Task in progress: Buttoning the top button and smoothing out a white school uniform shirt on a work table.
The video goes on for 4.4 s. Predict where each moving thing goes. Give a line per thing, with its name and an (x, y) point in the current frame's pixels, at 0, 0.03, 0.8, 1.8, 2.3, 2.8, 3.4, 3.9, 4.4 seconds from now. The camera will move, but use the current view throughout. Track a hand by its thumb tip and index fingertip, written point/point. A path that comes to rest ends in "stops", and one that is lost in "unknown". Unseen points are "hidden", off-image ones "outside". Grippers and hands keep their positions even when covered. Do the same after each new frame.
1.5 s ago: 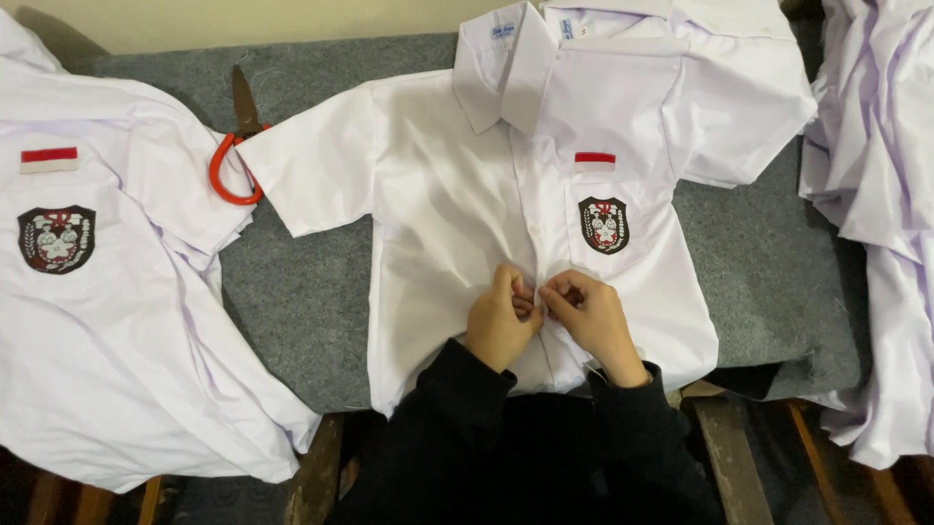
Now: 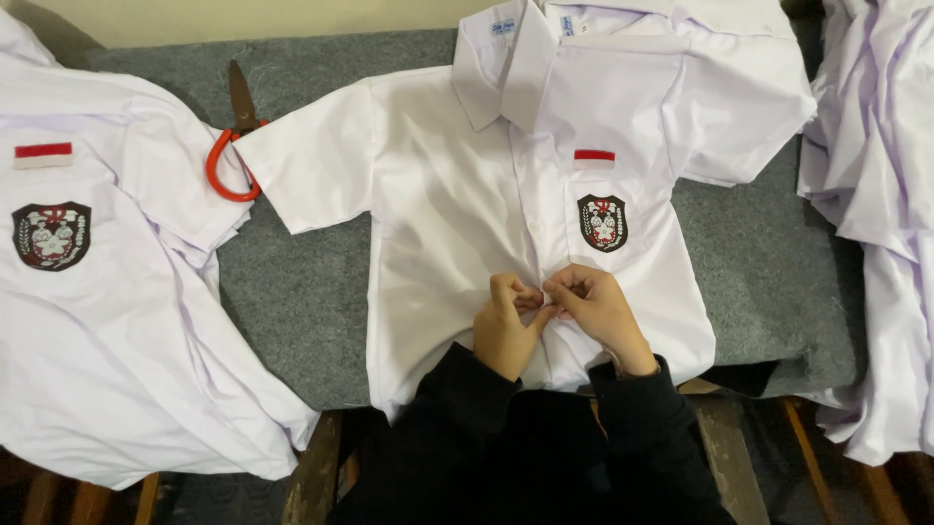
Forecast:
left hand: (554, 310)/(523, 290) (553, 310)/(523, 291) (542, 307)/(523, 304) (538, 299)/(513, 284) (535, 302)/(523, 283) (529, 366)/(517, 347) (547, 311)/(555, 304) (533, 297)/(547, 261) (537, 293)/(552, 258)
right hand: (544, 285)/(546, 290) (544, 285)/(546, 290) (547, 286)/(546, 292) (544, 301)/(544, 291) (546, 299)/(548, 290) (561, 351)/(583, 358) (559, 390)/(561, 391) (524, 434)/(540, 407) (524, 408)/(543, 423)

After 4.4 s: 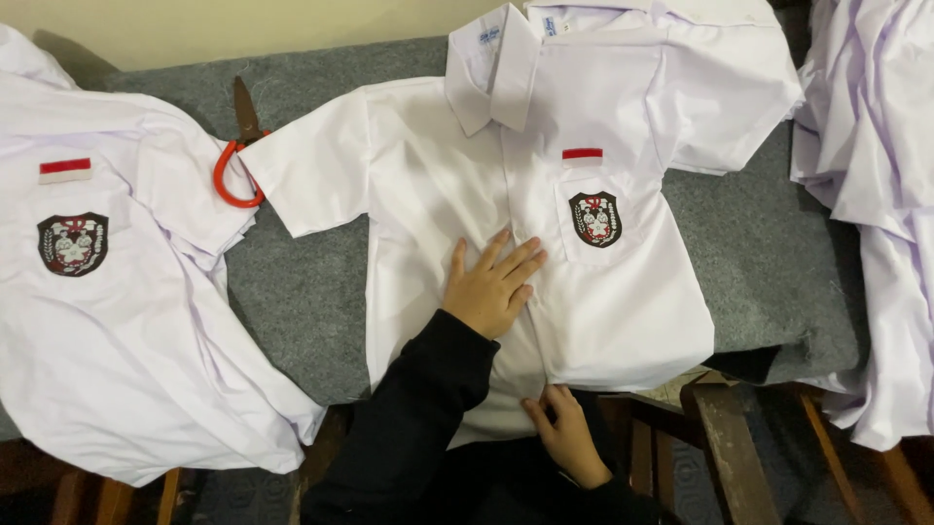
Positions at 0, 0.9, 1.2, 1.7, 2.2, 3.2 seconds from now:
white short-sleeved uniform shirt: (522, 226) (521, 232) (521, 232) (520, 224) (524, 118) (521, 170)
left hand: (531, 285)/(544, 251) (337, 312)/(345, 309) (328, 180)/(327, 176) (354, 136)/(336, 128) outside (391, 376)/(374, 367)
right hand: (526, 401)/(544, 416) (713, 301)/(721, 284) (706, 152)/(737, 122) (693, 47)/(713, 48) outside (726, 332)/(728, 361)

